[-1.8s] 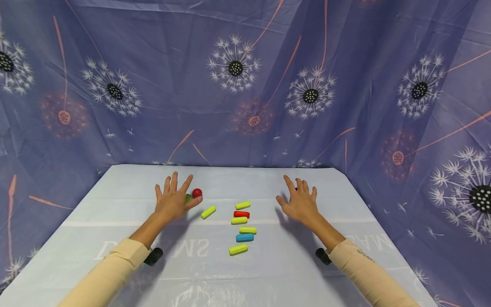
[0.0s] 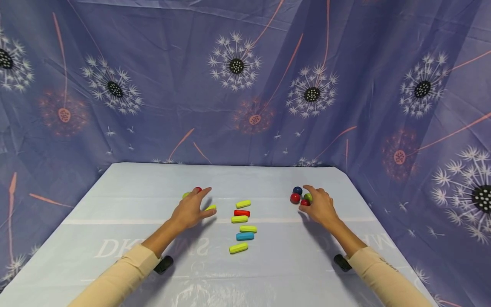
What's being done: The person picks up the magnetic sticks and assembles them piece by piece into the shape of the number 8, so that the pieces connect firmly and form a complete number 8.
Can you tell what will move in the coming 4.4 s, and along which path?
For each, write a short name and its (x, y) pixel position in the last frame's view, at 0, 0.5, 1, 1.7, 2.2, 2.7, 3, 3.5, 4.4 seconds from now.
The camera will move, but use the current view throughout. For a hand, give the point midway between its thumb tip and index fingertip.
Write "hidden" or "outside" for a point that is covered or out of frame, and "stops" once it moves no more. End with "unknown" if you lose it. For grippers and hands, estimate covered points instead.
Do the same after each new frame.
yellow magnetic stick: (211, 208) (211, 208) (211, 208) (210, 209) (214, 202) (217, 199) (223, 200) (229, 198) (233, 199)
red magnetic ball: (305, 203) (305, 203) (305, 204) (304, 204) (293, 198) (272, 196) (262, 197) (252, 198) (244, 199)
left hand: (212, 201) (210, 207) (208, 211) (208, 211) (211, 205) (214, 201) (220, 203) (227, 201) (231, 201)
right hand: (304, 198) (305, 204) (305, 206) (304, 204) (292, 199) (271, 198) (260, 199) (249, 199) (241, 201)

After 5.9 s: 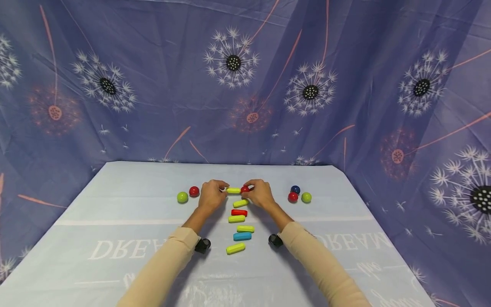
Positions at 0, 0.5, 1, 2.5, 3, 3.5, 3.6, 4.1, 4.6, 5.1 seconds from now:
red magnetic ball: (194, 191) (194, 191) (194, 191) (218, 191) stops
left hand: (227, 190) (204, 185) (195, 188) (218, 191) (222, 191) (219, 190) stops

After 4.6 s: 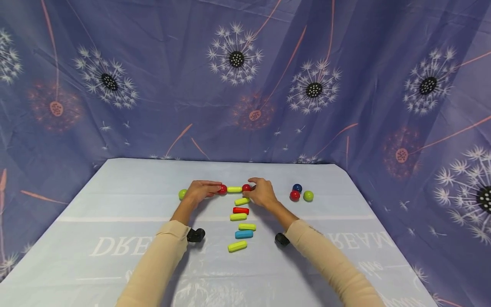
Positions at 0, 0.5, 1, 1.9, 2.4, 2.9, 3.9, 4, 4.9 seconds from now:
yellow magnetic stick: (242, 201) (242, 201) (242, 201) (241, 202) (241, 201) (242, 199) (233, 193) (230, 194) (226, 195)
right hand: (245, 188) (245, 192) (244, 201) (244, 204) (244, 204) (243, 202) (233, 196) (231, 196) (226, 197)

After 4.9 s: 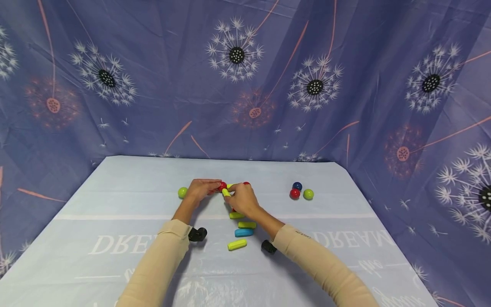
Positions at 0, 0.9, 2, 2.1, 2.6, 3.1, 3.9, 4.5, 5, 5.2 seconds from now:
right hand: (225, 195) (223, 199) (221, 199) (221, 200) (226, 185) (230, 181) (223, 186) stops

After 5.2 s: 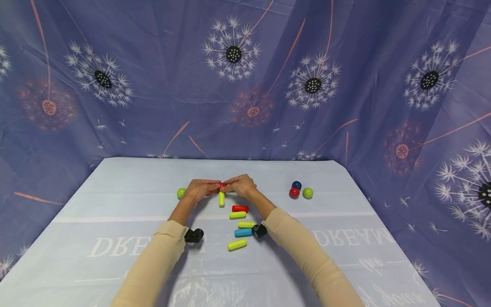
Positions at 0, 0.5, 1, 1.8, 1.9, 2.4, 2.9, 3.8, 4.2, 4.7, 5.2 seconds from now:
green magnetic ball: (181, 194) (181, 194) (181, 194) (181, 194) (181, 194) (182, 193) (184, 194) (205, 199) (214, 205) (220, 208) (221, 208)
left hand: (218, 184) (211, 183) (199, 180) (180, 190) (180, 191) (181, 193) (182, 194) (204, 200) (214, 206) (220, 211) (221, 210)

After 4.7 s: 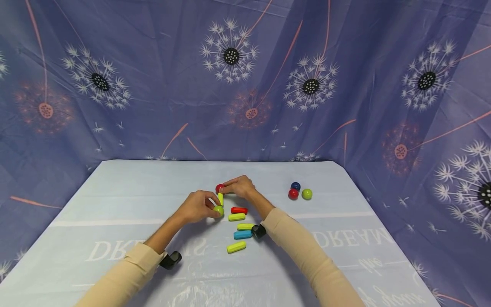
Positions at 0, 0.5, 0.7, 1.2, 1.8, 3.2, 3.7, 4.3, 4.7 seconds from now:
right hand: (220, 189) (220, 189) (220, 189) (220, 189) (220, 188) (236, 194) (237, 209) (235, 216) (236, 217)

